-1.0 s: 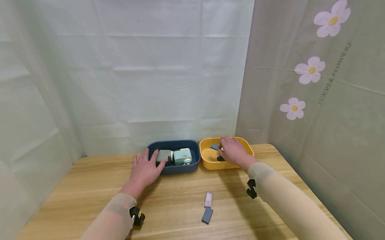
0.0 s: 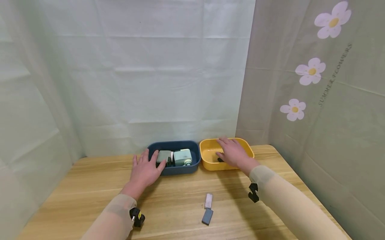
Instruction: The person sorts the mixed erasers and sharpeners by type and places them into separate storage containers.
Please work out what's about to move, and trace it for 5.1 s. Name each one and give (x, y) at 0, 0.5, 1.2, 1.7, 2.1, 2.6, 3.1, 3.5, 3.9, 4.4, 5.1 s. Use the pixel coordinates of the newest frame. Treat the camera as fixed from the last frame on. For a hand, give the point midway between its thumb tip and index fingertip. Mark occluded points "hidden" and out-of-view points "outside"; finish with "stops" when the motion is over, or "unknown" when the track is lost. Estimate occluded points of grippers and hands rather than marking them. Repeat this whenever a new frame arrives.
pale lilac eraser: (209, 201) (209, 201) (209, 201) (209, 201) (209, 201) (209, 201) (209, 201) (209, 201) (209, 201) (206, 201) (206, 190)
blue-gray eraser: (208, 217) (208, 217) (208, 217) (208, 217) (208, 217) (208, 217) (208, 217) (208, 217) (208, 217) (207, 212) (206, 200)
right hand: (210, 148) (208, 154) (206, 163) (206, 170) (204, 179) (200, 191) (197, 204) (197, 205) (196, 205) (195, 206) (202, 195)

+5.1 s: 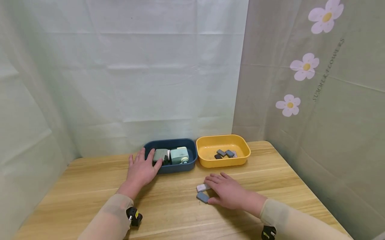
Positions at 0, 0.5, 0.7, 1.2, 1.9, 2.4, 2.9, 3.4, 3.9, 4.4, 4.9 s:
pale lilac eraser: (203, 187) (203, 187) (203, 187) (204, 186) (204, 180) (207, 170) (211, 160) (213, 154) (215, 153) (216, 150) (213, 147)
right hand: (200, 192) (200, 188) (201, 187) (201, 186) (202, 182) (205, 173) (210, 163) (211, 157) (213, 156) (214, 152) (212, 149)

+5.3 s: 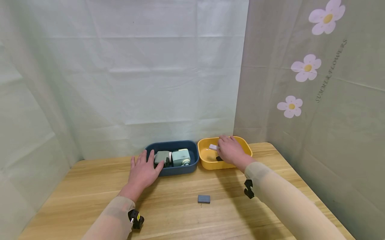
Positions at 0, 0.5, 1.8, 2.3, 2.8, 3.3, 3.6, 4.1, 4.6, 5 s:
pale lilac eraser: (214, 147) (212, 150) hidden (219, 159) stops
right hand: (213, 150) (211, 149) (206, 152) (202, 159) (199, 169) (197, 180) (197, 185) (196, 194) (196, 198) (197, 200)

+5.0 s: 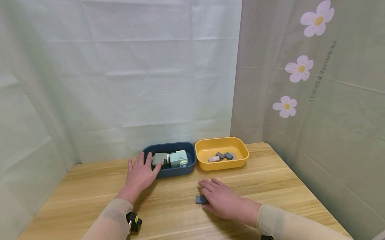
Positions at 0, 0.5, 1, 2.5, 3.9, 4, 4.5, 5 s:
blue-gray eraser: (202, 200) (201, 199) (202, 199) (208, 171) (216, 150) (217, 150) (219, 148) (222, 146)
right hand: (194, 200) (197, 200) (198, 199) (205, 173) (213, 153) (214, 153) (216, 151) (220, 149)

